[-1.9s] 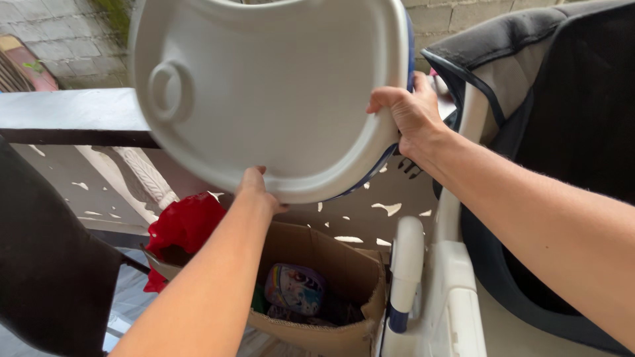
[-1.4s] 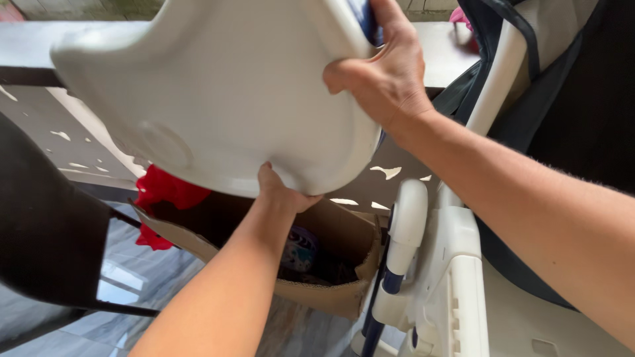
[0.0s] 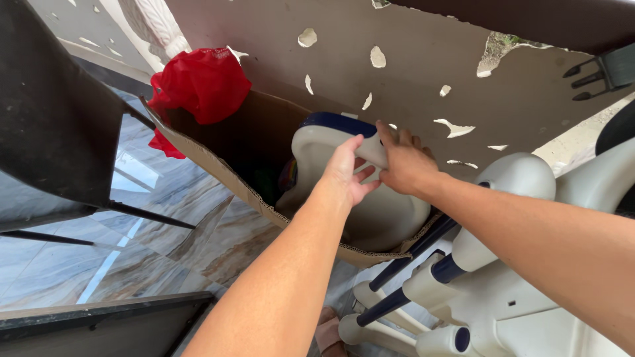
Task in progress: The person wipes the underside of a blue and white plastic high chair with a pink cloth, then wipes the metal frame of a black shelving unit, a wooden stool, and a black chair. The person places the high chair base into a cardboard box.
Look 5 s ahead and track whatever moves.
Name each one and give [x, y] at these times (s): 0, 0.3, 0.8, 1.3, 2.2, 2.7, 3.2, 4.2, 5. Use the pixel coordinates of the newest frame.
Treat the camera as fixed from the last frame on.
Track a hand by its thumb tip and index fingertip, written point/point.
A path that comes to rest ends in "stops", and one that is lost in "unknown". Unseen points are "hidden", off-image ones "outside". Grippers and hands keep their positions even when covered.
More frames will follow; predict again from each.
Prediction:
white and blue high chair tray: [357, 183] [349, 168] [362, 179] stops
black metal-framed table with grey wood panel: [104, 327] [104, 327] [104, 327] [104, 327] [104, 327] [104, 327] [104, 327] outside outside
left hand: [361, 136]/[357, 143] [385, 142]/[378, 148] [358, 163]/[360, 158] unknown
right hand: [384, 177]/[382, 122] [401, 186]/[405, 141] [355, 208]/[361, 187] unknown

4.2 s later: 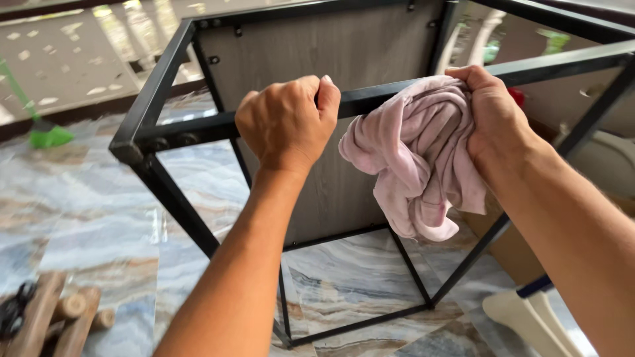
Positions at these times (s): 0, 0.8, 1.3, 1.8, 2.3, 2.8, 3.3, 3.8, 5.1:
pink cloth: [417, 154] [417, 203] [513, 221] [547, 227] [514, 202] [509, 189] [481, 215] [489, 215] [350, 342]
black metal-framed table with grey wood panel: [332, 149] [334, 149] [345, 150] [353, 152] [351, 163] [332, 163] [323, 166] [315, 171] [242, 201]
left hand: [322, 76]/[311, 113] [299, 90]/[287, 123] [389, 100]/[369, 132] [481, 178]/[406, 156] [436, 135]/[374, 95] [399, 129]/[351, 106] [311, 159]/[240, 149] [284, 134]/[238, 143] [76, 111]/[85, 135]
right hand: [453, 66]/[443, 78] [446, 105]/[433, 119] outside/[623, 128] outside [620, 95]/[600, 99] [598, 87]/[581, 91] [545, 109]/[529, 115] [571, 119]/[549, 122] [298, 330]/[283, 319]

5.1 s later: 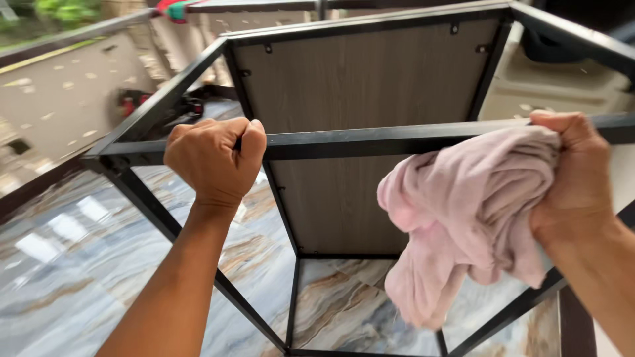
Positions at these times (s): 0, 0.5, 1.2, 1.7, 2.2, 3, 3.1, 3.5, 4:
pink cloth: [466, 213] [445, 236] [409, 275] [246, 185] [300, 232] [224, 140] [234, 123] [256, 91] [284, 76]
black metal-framed table with grey wood panel: [362, 159] [349, 191] [359, 177] [244, 90] [272, 115] [247, 93] [251, 88] [271, 73] [294, 65]
left hand: [254, 120]/[245, 150] [247, 118]/[239, 151] [246, 98]/[245, 126] [242, 103]/[242, 127] [210, 104]/[212, 133] [246, 60]/[249, 80] [252, 45]/[258, 64] [283, 30]/[292, 46] [318, 15]/[326, 33]

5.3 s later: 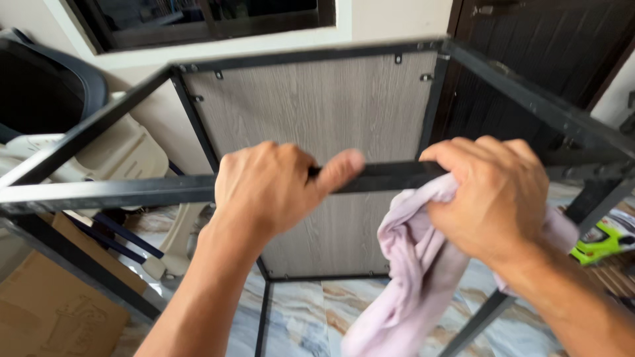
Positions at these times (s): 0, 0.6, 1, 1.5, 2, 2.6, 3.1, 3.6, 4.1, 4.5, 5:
pink cloth: [417, 263] [448, 238] [419, 271] [430, 211] [433, 243] [369, 259] [270, 284] [175, 210] [198, 181] [175, 201] [197, 177]
black metal-framed table with grey wood panel: [322, 178] [323, 175] [308, 187] [247, 175] [269, 177] [260, 195] [273, 185] [277, 160] [264, 148] [249, 155] [241, 146]
left hand: [358, 164]/[296, 206] [373, 191]/[301, 204] [374, 192]/[305, 212] [371, 198]/[312, 214] [314, 228]/[266, 244] [113, 282]/[96, 303] [24, 211]/outside [54, 157]/[33, 151] [76, 148]/[47, 147] [65, 148]/[43, 144] [42, 112]/[25, 134]
right hand: [434, 194]/[429, 165] [431, 172]/[434, 159] [429, 175]/[430, 160] [427, 157]/[435, 143] [447, 160]/[449, 145] [370, 200]/[362, 174] [259, 195]/[248, 166] [205, 164]/[196, 133] [214, 139]/[208, 126] [200, 139]/[191, 120] [205, 115]/[195, 96]

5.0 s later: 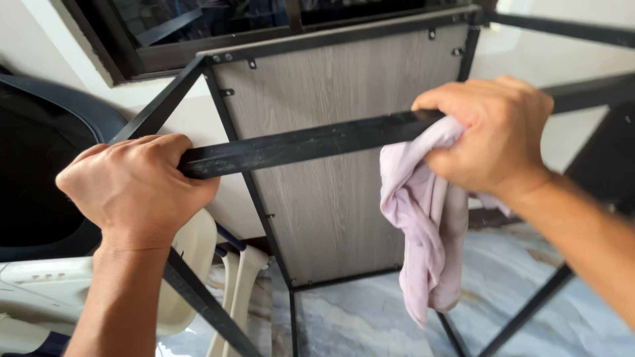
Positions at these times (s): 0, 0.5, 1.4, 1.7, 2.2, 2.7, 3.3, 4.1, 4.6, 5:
pink cloth: [425, 218] [406, 220] [411, 225] [412, 227] [417, 228] [552, 228] outside [616, 155] [559, 177] [473, 122]
black metal-framed table with grey wood panel: [337, 169] [338, 163] [341, 159] [341, 161] [342, 167] [393, 169] stops
left hand: [180, 150]/[167, 181] [208, 163]/[182, 150] [211, 155]/[191, 167] [197, 161]/[189, 169] [257, 183]/[236, 129] [545, 214]/[539, 152] [618, 107]/[612, 87] [566, 122]/[544, 136] [587, 105]/[554, 84] [561, 71]/[536, 60]
right hand: [426, 137]/[425, 114] [421, 139]/[417, 121] [409, 146]/[405, 125] [397, 143]/[397, 123] [410, 166]/[380, 128] [540, 172]/[519, 123] outside outside/[602, 61] [532, 106]/[492, 92] [458, 69]/[439, 51]

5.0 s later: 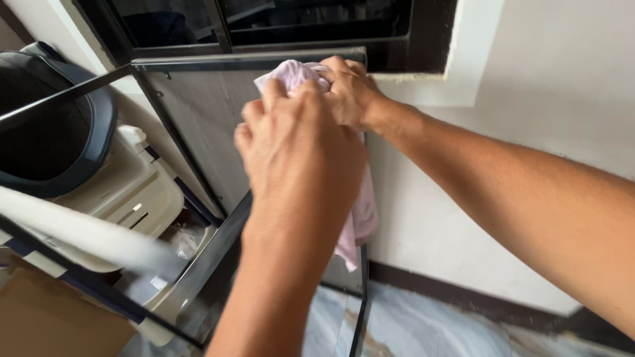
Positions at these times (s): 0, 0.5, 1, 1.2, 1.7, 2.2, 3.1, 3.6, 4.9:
pink cloth: [342, 164] [372, 69] [323, 141] [327, 148] [282, 78] [222, 130] [189, 123] [246, 132] [273, 216]
left hand: [332, 132]/[312, 111] outside [268, 53]/[252, 93] [272, 94]/[261, 114] [257, 53]/[254, 62] [181, 52]/[184, 58] [159, 67]/[147, 75] [231, 69]/[222, 77] [275, 232]/[245, 232]
right hand: [305, 100]/[317, 72] [303, 16]/outside [327, 64]/[326, 51] [339, 70]/[342, 73] outside [268, 92]/[256, 73] [320, 106]/[277, 77] [286, 93]/[260, 35] [174, 181]/[153, 161]

